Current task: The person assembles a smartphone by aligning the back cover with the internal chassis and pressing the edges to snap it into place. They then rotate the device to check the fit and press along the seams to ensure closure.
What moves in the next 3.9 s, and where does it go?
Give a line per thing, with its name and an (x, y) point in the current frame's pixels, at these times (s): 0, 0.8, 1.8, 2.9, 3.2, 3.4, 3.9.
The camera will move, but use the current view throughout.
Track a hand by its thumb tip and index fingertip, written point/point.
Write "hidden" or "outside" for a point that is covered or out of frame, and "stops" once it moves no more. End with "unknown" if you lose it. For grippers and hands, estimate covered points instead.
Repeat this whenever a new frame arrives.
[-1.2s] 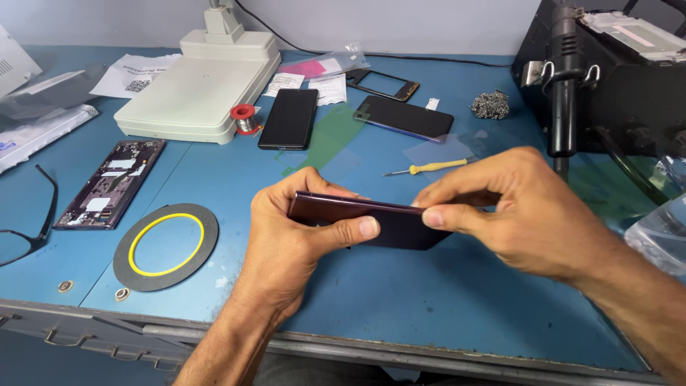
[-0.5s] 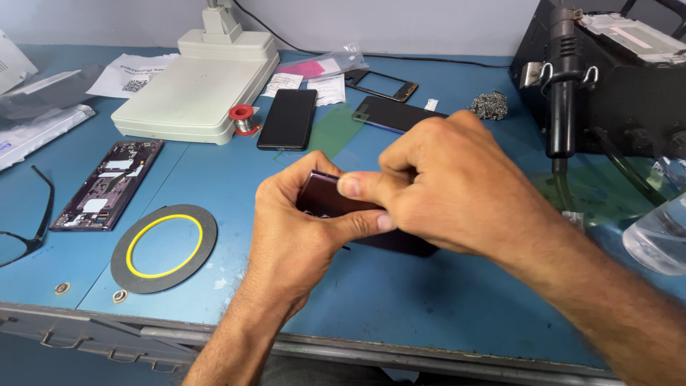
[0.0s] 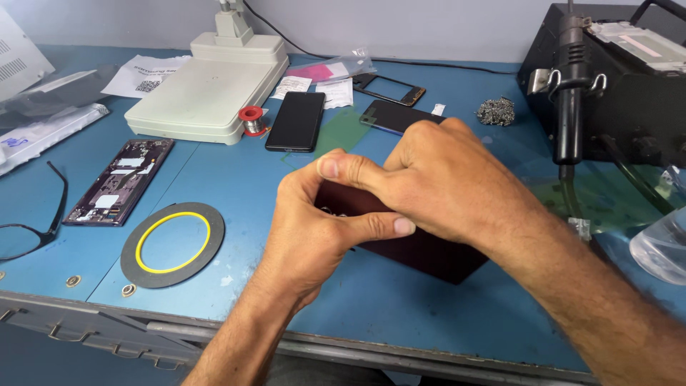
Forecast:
burgundy smartphone: (399, 238) (431, 228) (454, 223) (454, 166) (452, 177) (452, 129) (426, 197)
left hand: (405, 226)/(377, 198) (398, 142)/(390, 132) (364, 140)/(377, 142) (424, 213)/(415, 161) (414, 247)/(405, 184) (458, 291)/(477, 253) (362, 189)/(382, 210)
right hand: (333, 163)/(414, 218) (439, 200)/(380, 243) (509, 188)/(389, 236) (482, 143)/(458, 152) (478, 146)/(457, 157) (487, 114)/(458, 126) (433, 166)/(378, 200)

